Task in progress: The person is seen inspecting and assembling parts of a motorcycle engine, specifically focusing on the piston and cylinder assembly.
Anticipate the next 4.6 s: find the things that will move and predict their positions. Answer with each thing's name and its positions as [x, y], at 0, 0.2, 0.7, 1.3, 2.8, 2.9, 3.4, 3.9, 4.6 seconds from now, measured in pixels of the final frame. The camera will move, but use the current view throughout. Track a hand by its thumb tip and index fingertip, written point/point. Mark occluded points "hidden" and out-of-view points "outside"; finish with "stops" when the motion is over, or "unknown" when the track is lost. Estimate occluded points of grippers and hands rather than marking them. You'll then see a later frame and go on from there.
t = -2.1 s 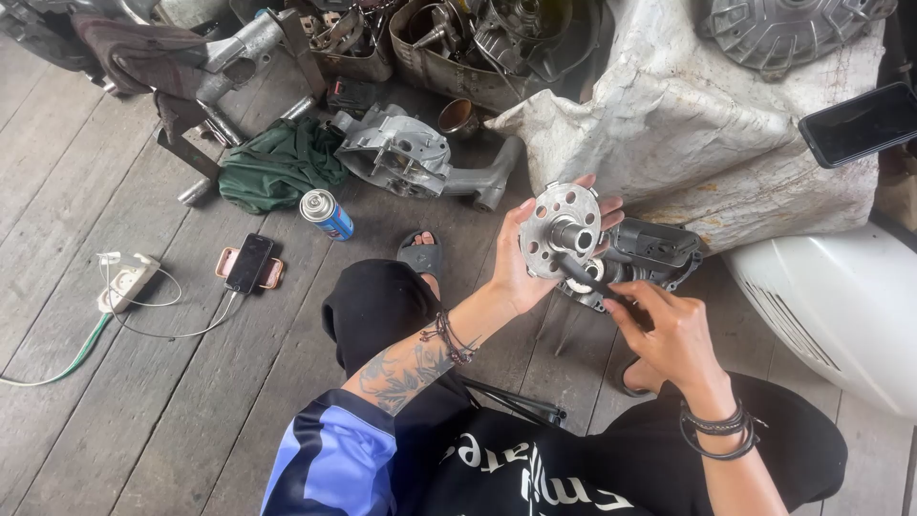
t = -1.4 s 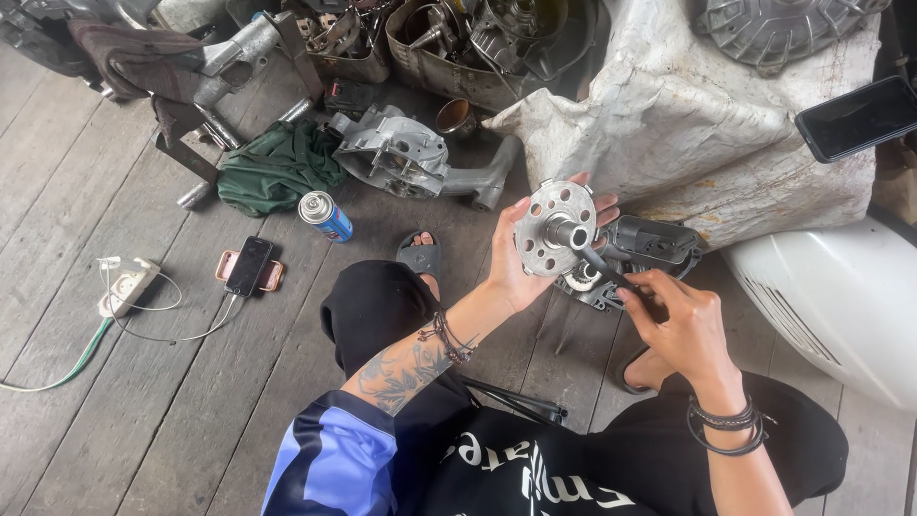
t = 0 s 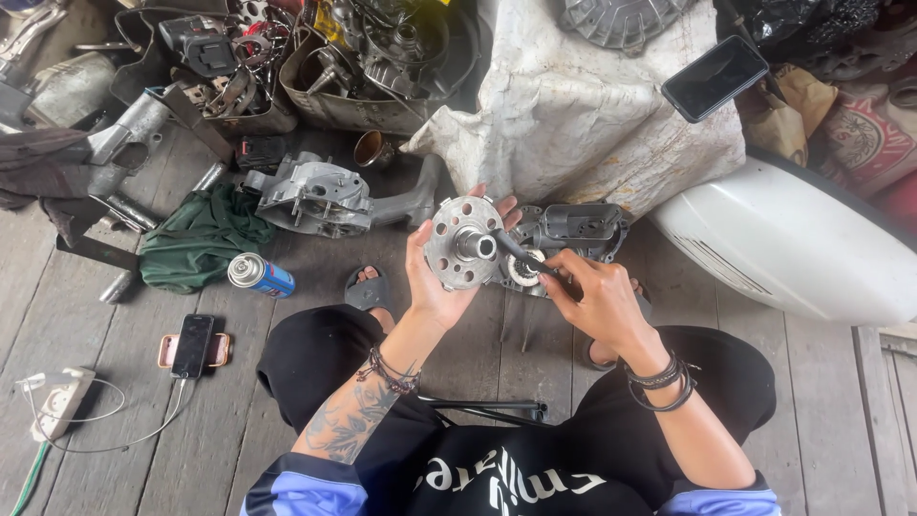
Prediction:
perforated metal disc with shaft: [464, 242] [465, 242] [478, 244] [483, 244] [487, 252] stops
left hand: [423, 220]/[480, 184] [427, 218]/[481, 183] [440, 220]/[494, 189] [449, 219]/[499, 190] [461, 219]/[513, 200] [463, 220]/[513, 200] [462, 221]/[511, 196] [461, 222]/[511, 196] [464, 221]/[514, 203]

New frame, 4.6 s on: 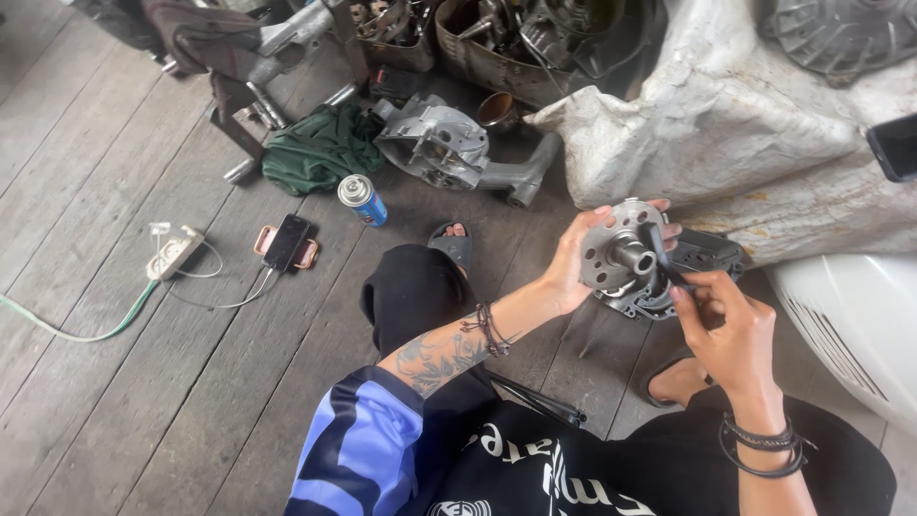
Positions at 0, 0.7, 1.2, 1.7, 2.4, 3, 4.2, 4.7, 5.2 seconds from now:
perforated metal disc with shaft: [622, 249] [620, 246] [615, 252] [612, 247] [614, 262] [611, 261] [593, 234] [586, 220] [609, 214]
black cleaning brush: [669, 267] [665, 273] [672, 300] [654, 338] [660, 312] [666, 303] [656, 260] [646, 219] [631, 175]
left hand: [610, 209]/[666, 208] [607, 207]/[664, 207] [596, 216]/[656, 218] [602, 214]/[649, 220] [606, 227]/[657, 231] [605, 226]/[656, 227] [583, 192]/[631, 191] [566, 167]/[617, 162] [592, 164]/[622, 176]
right hand: [677, 290]/[685, 286] [673, 298]/[685, 288] [685, 331]/[692, 311] [675, 356]/[670, 329] [679, 332]/[679, 315] [679, 327]/[682, 303] [653, 285]/[657, 253] [663, 260]/[664, 226] [602, 202]/[626, 191]

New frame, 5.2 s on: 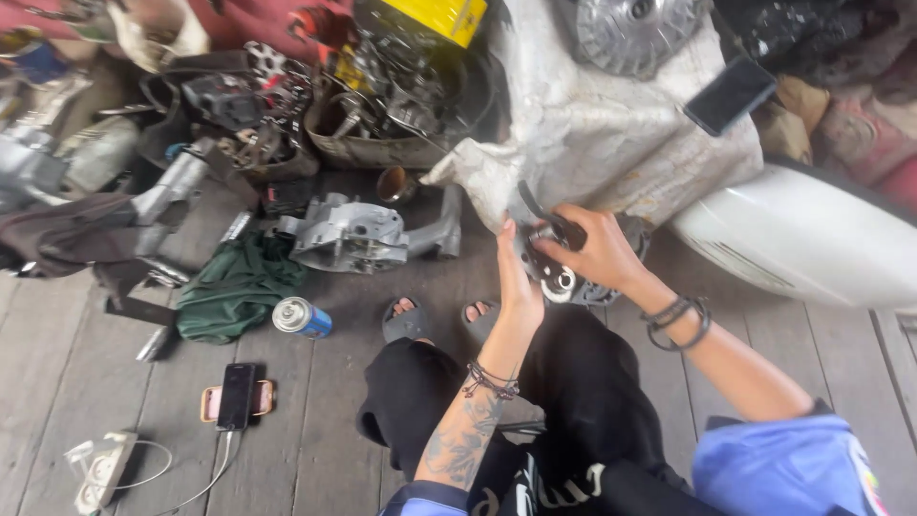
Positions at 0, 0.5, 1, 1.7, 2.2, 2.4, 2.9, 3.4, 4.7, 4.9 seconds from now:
perforated metal disc with shaft: [542, 251] [587, 238] [587, 240] [589, 240] [588, 237] hidden hidden hidden hidden hidden
black cleaning brush: [545, 214] [604, 227] [597, 224] [590, 230] [589, 227] hidden hidden hidden hidden hidden
left hand: [509, 216]/[535, 214] [498, 244]/[482, 213] [495, 237]/[486, 208] [482, 239]/[477, 208] [467, 251]/[463, 217] [436, 253]/[446, 220] [297, 173]/[308, 160] [270, 125]/[286, 121] [179, 117]/[192, 115] [169, 114]/[191, 114]
right hand: [533, 245]/[546, 227] [598, 238]/[608, 233] [598, 233]/[604, 228] [594, 243]/[601, 238] [586, 247]/[595, 242] [580, 228]/[587, 223] [432, 166]/[429, 154] [346, 107]/[339, 97] [311, 121]/[309, 110] [307, 129]/[309, 118]

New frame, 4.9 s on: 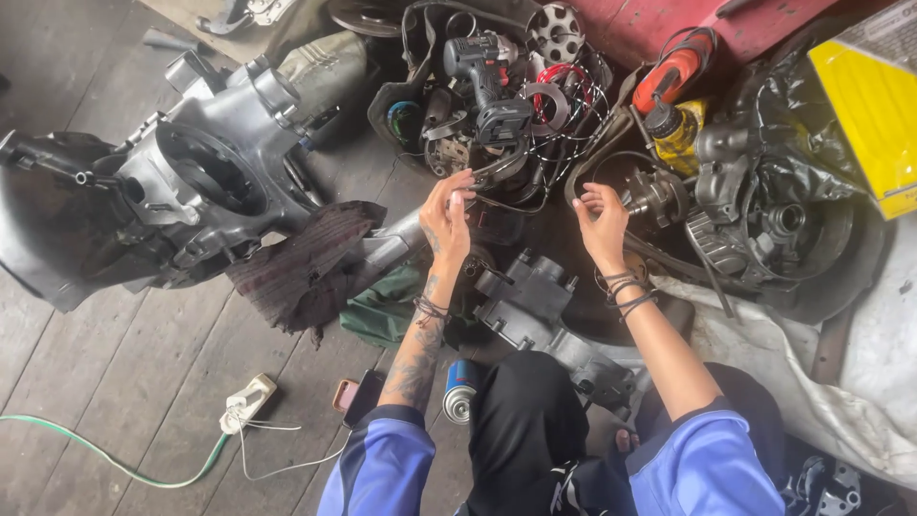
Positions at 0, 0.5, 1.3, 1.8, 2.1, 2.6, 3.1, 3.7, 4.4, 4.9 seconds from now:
cordless impact wrench: [487, 83] [487, 83] [487, 83] [487, 83] [487, 83] [487, 83] [484, 76] [557, 77] [625, 282] [632, 288]
left hand: [454, 192]/[470, 174] [465, 168]/[465, 152] [465, 159]/[459, 146] [465, 155]/[457, 147] [463, 150]/[457, 148] [464, 153]/[459, 152] [463, 156]/[459, 159] [466, 161]/[462, 162] [467, 162]/[463, 163] [474, 157]/[465, 138]
right hand: [577, 200]/[585, 185] [575, 193]/[584, 186] [565, 134]/[565, 128] [541, 142]/[544, 137] [491, 132]/[515, 94] [461, 99]/[499, 69] [469, 95]/[501, 68] [542, 127]/[546, 66] [619, 301]/[627, 287] [633, 309]/[637, 291]

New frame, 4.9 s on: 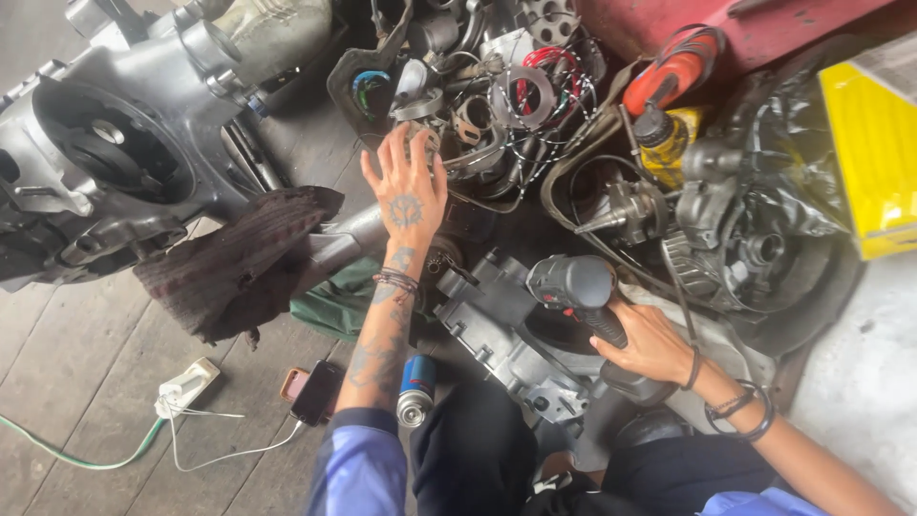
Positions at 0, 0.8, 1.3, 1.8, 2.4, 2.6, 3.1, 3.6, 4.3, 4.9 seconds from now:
cordless impact wrench: [595, 315] [593, 294] [562, 275] [546, 266] [542, 251] stops
flat metal ring: [521, 97] [521, 97] [521, 97] [521, 97] [521, 97] [521, 97] [519, 96] [548, 35] [521, 102] [513, 99]
left hand: [435, 158]/[426, 136] [538, 304]/[553, 253] [530, 280]/[565, 252] [519, 266]/[550, 239] [494, 202]/[481, 169] [458, 190]/[436, 166] [448, 179]/[434, 165] [458, 174]/[429, 163] [450, 171]/[426, 157] [449, 174]/[429, 157]
right hand: [594, 338]/[600, 317] [669, 315]/[677, 265] [723, 286]/[731, 252] [709, 276]/[708, 254] [667, 278]/[666, 263] [583, 231]/[581, 216] [507, 142]/[510, 114] [562, 43]/[548, 38] [512, 135]/[517, 86] [480, 155]/[469, 138]

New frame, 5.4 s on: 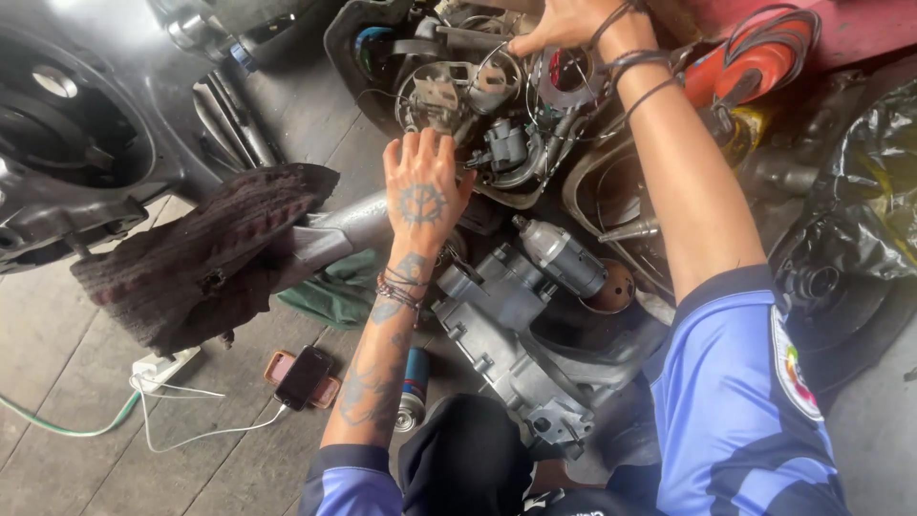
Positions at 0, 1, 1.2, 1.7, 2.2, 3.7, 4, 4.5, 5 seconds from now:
rusty metal bracket tool: hidden [584, 54] [595, 64] [598, 71] [553, 86] [527, 85] stops
left hand: [470, 172]/[446, 150] [464, 171]/[441, 151] [461, 179]/[441, 158] [462, 180]/[442, 159] [464, 178]/[445, 155] [465, 179]/[448, 160] [470, 189]/[458, 165] [447, 10]/outside outside
right hand: [510, 52]/[554, 24] [566, 84]/[588, 70] [576, 88]/[603, 77] [580, 91]/[609, 75] [545, 134]/[567, 110] [539, 142]/[572, 107] [542, 142]/[578, 104] [575, 147]/[573, 107] [574, 146]/[571, 107]

